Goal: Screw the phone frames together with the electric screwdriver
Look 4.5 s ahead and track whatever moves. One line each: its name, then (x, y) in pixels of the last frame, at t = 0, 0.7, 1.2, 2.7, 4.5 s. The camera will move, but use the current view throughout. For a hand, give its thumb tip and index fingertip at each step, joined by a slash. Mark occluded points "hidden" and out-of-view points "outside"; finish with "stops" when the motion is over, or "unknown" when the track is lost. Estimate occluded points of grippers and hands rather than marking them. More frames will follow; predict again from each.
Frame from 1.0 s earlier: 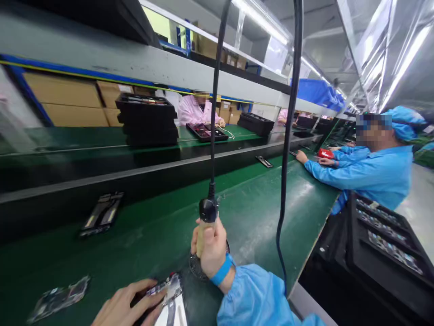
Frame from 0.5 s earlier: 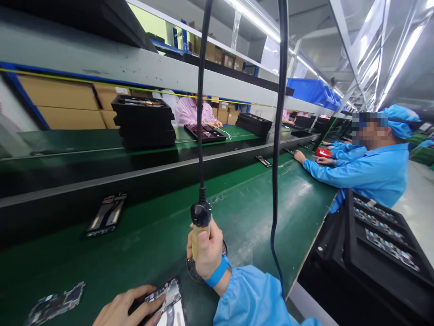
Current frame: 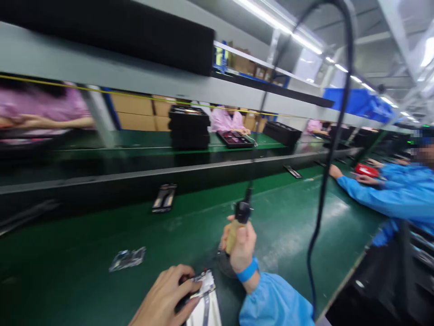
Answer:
electric screwdriver with taped grip: (237, 226) (229, 227) (225, 227) (213, 242) hidden
right hand: (243, 227)/(230, 221) (231, 234)/(214, 227) (228, 235)/(212, 230) (220, 254)/(201, 243) unknown

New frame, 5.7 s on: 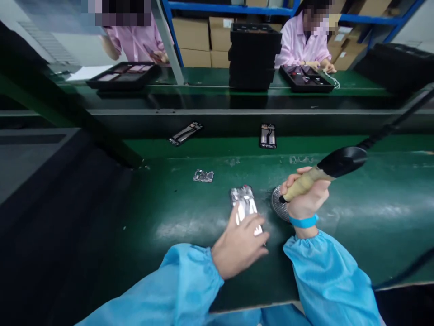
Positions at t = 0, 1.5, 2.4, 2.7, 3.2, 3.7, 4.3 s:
electric screwdriver with taped grip: (319, 174) (304, 174) stops
black phone frame with silver interior: (247, 214) (283, 146) (285, 134) stops
black phone frame with silver interior: (268, 136) (268, 136) (268, 136) (268, 136) (268, 136) (244, 200) (244, 199)
small metal cover plate: (203, 176) (203, 176) (207, 178) (225, 174) (243, 177) stops
left hand: (265, 249)/(266, 234) (272, 169)/(277, 167) (197, 184)/(209, 175) (220, 180)/(223, 174) (239, 181)/(243, 175) (241, 183)/(243, 179) (239, 184)/(242, 179)
right hand: (331, 180)/(300, 173) (310, 178)/(290, 174) unknown

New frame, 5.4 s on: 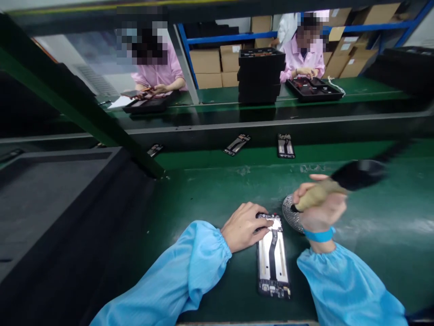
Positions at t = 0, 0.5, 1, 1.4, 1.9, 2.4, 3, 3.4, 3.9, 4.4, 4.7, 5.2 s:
electric screwdriver with taped grip: (332, 187) (311, 188) (309, 190) (326, 186) (317, 186) (317, 185) (290, 195) (284, 200) (314, 188) (308, 192) (329, 190) (320, 185)
small metal cover plate: (271, 222) (269, 221) (268, 220) (273, 220) (275, 221) (268, 223) (252, 224) (252, 225) (260, 223) (258, 223) (260, 223) (262, 223)
left hand: (268, 229)/(271, 225) (269, 229)/(273, 225) (269, 230)/(272, 225) (268, 229)/(271, 225) (268, 229)/(271, 225) (254, 226)/(258, 225) stops
right hand: (342, 194)/(312, 180) (320, 195)/(295, 184) (314, 199)/(292, 188) (336, 195)/(305, 183) (324, 191)/(301, 183) (324, 191)/(301, 183) (296, 206)/(275, 192) (289, 211)/(272, 195) (325, 198)/(297, 186) (314, 203)/(290, 186) (334, 199)/(302, 186) (332, 193)/(304, 183)

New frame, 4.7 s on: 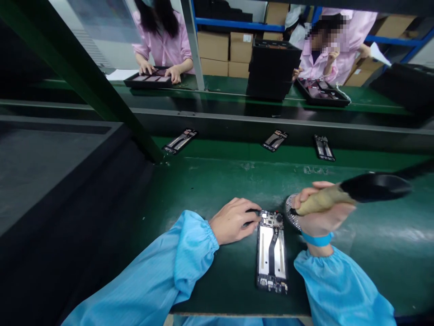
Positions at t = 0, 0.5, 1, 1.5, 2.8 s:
electric screwdriver with taped grip: (341, 193) (330, 187) (304, 204) (289, 207) (326, 187)
black phone frame with silver interior: (271, 252) (271, 251) (272, 252) (270, 254) (295, 137)
left hand: (256, 222)/(259, 222) (257, 222)/(260, 221) (258, 223)/(260, 222) (259, 230)/(258, 230) (291, 149)/(294, 147)
right hand: (347, 202)/(311, 186) (344, 196)/(312, 183) (316, 220)/(282, 196) (298, 220)/(274, 202) (345, 189)/(311, 179)

